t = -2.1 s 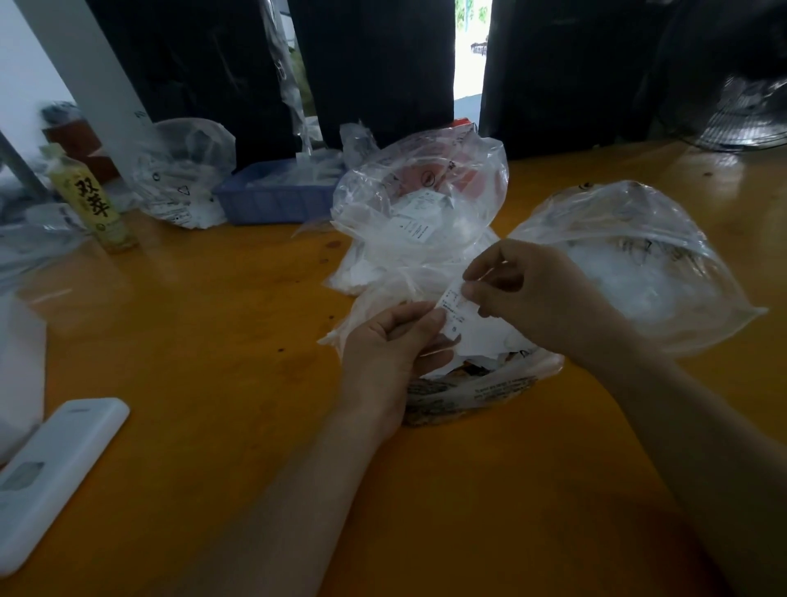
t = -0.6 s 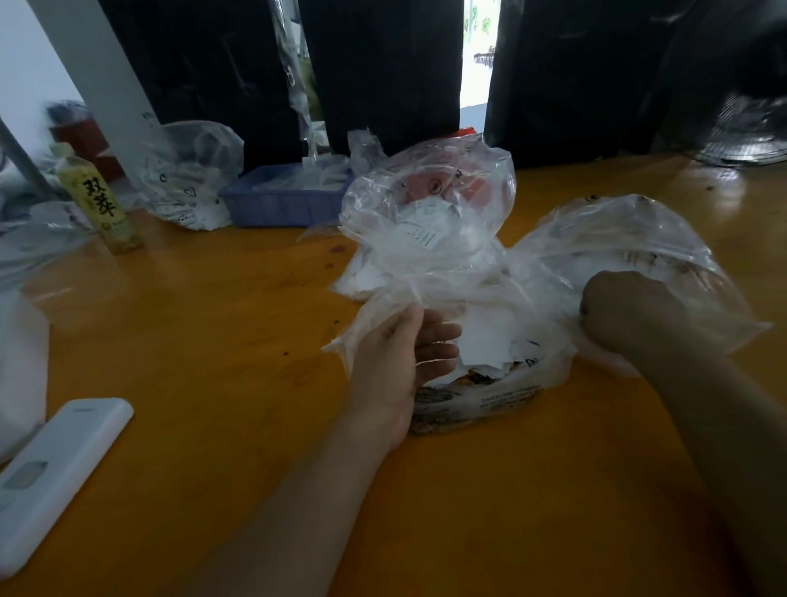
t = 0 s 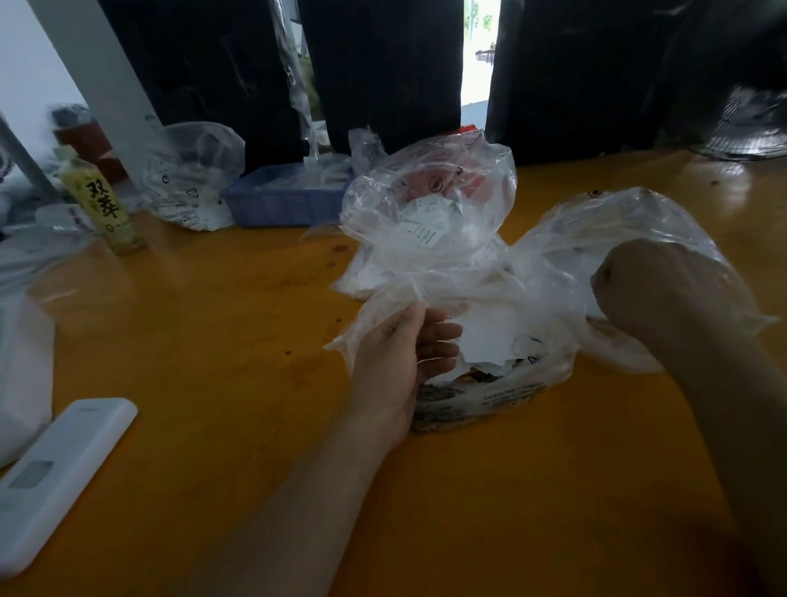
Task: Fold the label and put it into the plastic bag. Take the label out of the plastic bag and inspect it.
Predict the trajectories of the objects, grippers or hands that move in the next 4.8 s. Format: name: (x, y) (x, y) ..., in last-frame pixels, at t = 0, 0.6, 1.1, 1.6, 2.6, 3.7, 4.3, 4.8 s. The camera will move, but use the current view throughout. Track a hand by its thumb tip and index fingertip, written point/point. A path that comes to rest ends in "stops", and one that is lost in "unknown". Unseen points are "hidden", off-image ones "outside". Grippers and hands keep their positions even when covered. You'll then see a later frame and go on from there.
white printed label: hidden hidden hidden hidden hidden (478, 299) (486, 304) (475, 324)
left hand: (413, 305)/(444, 317) (454, 295)/(462, 302) (461, 320)/(469, 330) (441, 321)/(432, 314) (475, 328)/(473, 329) (445, 332)/(442, 317) (460, 322)/(456, 308) (460, 329)/(456, 317)
right hand: (612, 275)/(623, 302) (498, 279)/(490, 306) (465, 305)/(469, 314) (466, 360)/(468, 337) (458, 310)/(460, 312) (494, 298)/(498, 267) (513, 299)/(508, 291) (496, 319)/(489, 309)

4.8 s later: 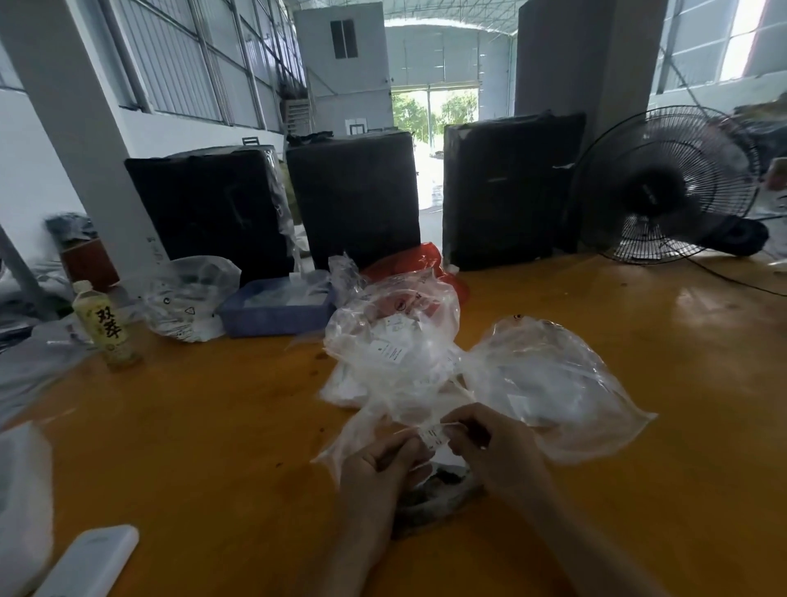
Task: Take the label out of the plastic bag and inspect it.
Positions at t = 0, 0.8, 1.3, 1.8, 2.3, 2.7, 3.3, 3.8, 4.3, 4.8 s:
white printed label: (433, 436) (422, 456) (419, 456) (397, 333) hidden hidden hidden hidden hidden hidden
left hand: (421, 442)/(419, 429) (422, 435)/(417, 423) (408, 423)/(407, 413) (380, 420)/(408, 431) (384, 420)/(413, 435) (387, 420)/(414, 435) (413, 422)/(419, 417) (413, 428)/(418, 436) (398, 439)/(393, 432) (400, 436)/(400, 425)
right hand: (449, 431)/(443, 422) (433, 436)/(423, 426) (429, 438)/(424, 431) (411, 321)/(408, 320) (526, 406)/(518, 404) (548, 415)/(538, 417) (444, 418)/(447, 417) (427, 430)/(429, 441) (433, 443)/(437, 424) (466, 396)/(465, 396)

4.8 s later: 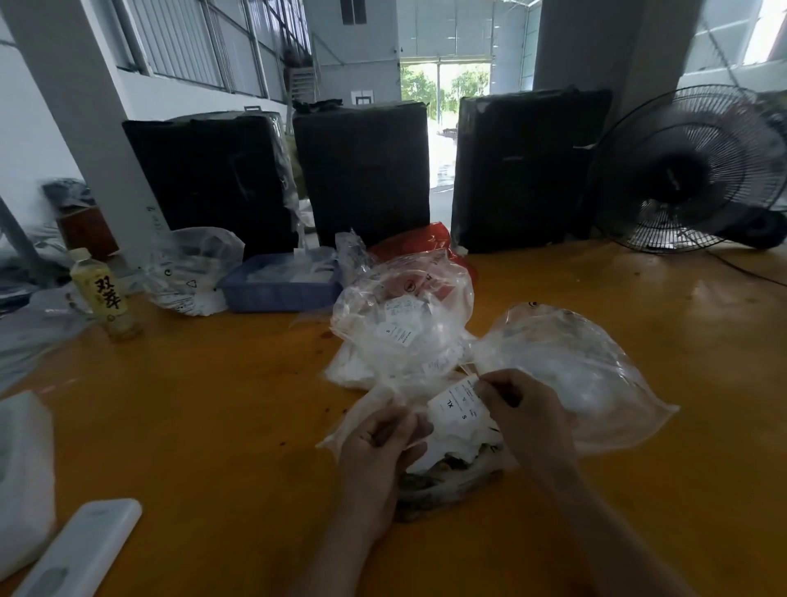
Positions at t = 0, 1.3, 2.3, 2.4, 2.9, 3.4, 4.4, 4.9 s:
white printed label: (457, 401) (439, 410) (431, 435) (433, 426) (419, 423) (403, 310) stops
left hand: (409, 420)/(408, 409) (417, 417)/(420, 408) (419, 417)/(418, 408) (420, 419)/(419, 408) (406, 406)/(410, 396) (388, 399)/(415, 403) (385, 406)/(413, 416) (427, 409)/(432, 397)
right hand: (478, 382)/(478, 383) (458, 404)/(454, 395) (438, 412)/(439, 412) (442, 405)/(444, 405) (432, 408)/(428, 406) (419, 311)/(417, 308) (549, 382)/(560, 398) (436, 394)/(429, 397)

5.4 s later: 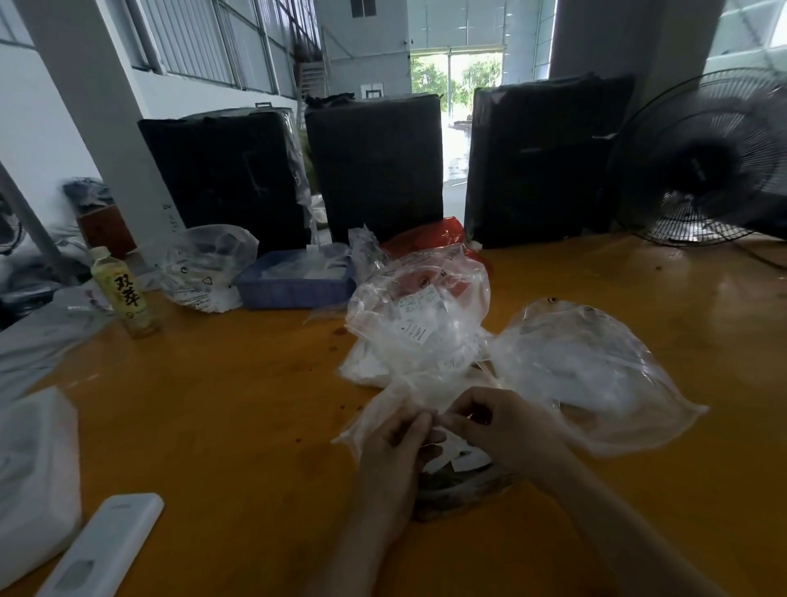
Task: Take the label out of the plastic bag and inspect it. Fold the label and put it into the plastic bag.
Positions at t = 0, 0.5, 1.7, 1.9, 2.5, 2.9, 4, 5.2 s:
white printed label: hidden hidden (467, 416) (472, 406) (465, 398) (471, 413) (468, 419) (468, 427)
left hand: (426, 411)/(441, 414) (436, 417)/(441, 418) (436, 423)/(434, 416) (434, 423)/(435, 413) (441, 418)/(438, 406) (449, 425)/(442, 415) stops
right hand: (442, 412)/(447, 418) (445, 411)/(447, 414) (479, 409)/(465, 387) (483, 401)/(477, 398) (476, 396)/(460, 379) (476, 399)/(464, 391) (470, 398)/(459, 397) (473, 410)/(457, 409)

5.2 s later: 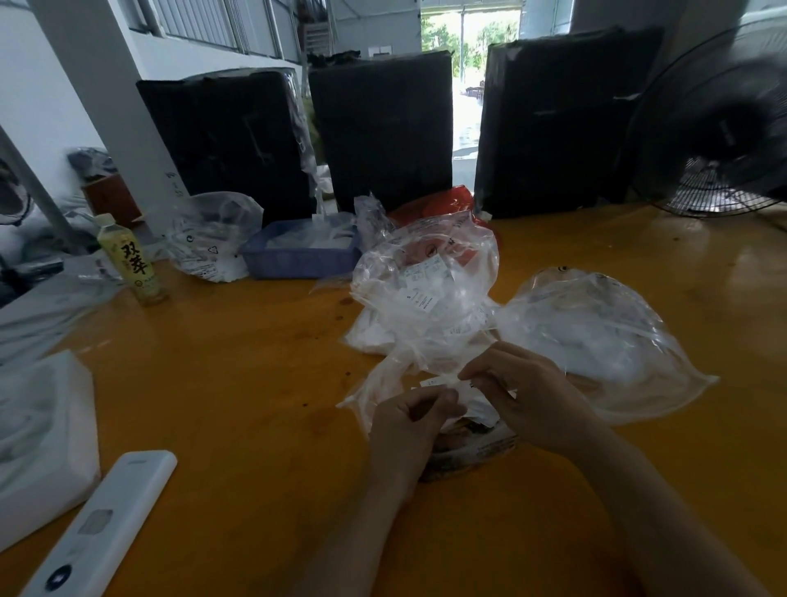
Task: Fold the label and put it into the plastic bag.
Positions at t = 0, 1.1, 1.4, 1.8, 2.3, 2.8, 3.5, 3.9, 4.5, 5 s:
white printed label: (472, 393) (465, 379) (465, 382) (463, 398) (444, 405) (439, 282) hidden hidden hidden hidden
left hand: (450, 389)/(452, 384) (439, 383)/(446, 385) (439, 381)/(446, 381) (442, 385)/(449, 379) (433, 374)/(439, 368) (400, 369)/(430, 369) (409, 370)/(438, 382) (410, 374)/(437, 386) (434, 369)/(443, 371) (438, 369)/(445, 377)
right hand: (477, 376)/(461, 375) (481, 367)/(478, 361) (482, 368)/(477, 365) (465, 381)/(458, 356) (450, 381)/(448, 377) (463, 264)/(455, 264) (570, 356)/(566, 353) (585, 360)/(577, 369) (451, 358)/(448, 363) (450, 363)/(464, 379)

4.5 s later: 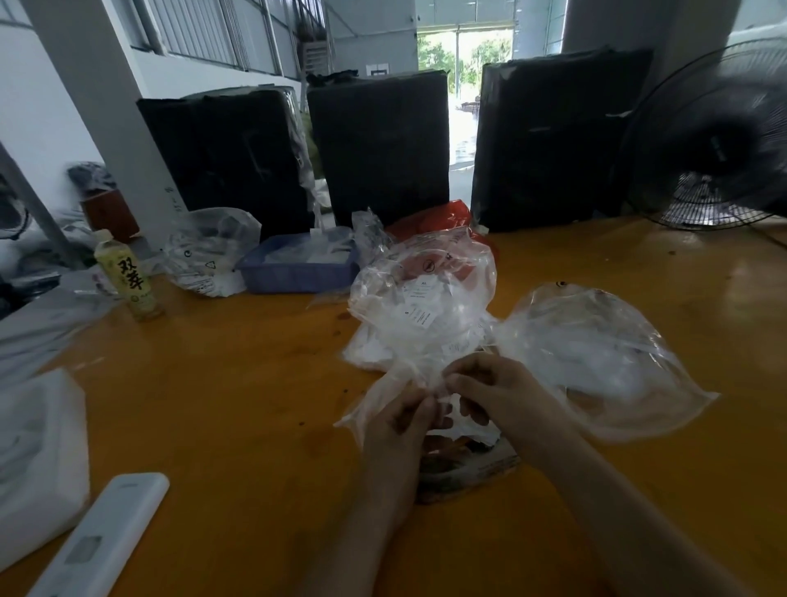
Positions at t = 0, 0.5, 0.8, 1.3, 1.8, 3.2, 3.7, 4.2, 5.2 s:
white printed label: hidden hidden hidden hidden (472, 363) (449, 381) (450, 386) (453, 377) (451, 404)
right hand: (450, 376)/(446, 380) (449, 381)/(463, 397) (448, 387)/(458, 400) (469, 400)/(473, 408) (482, 356)/(481, 343) (466, 371)/(458, 366) (466, 373)/(456, 369) (471, 365)/(463, 362) (460, 386)/(448, 371)

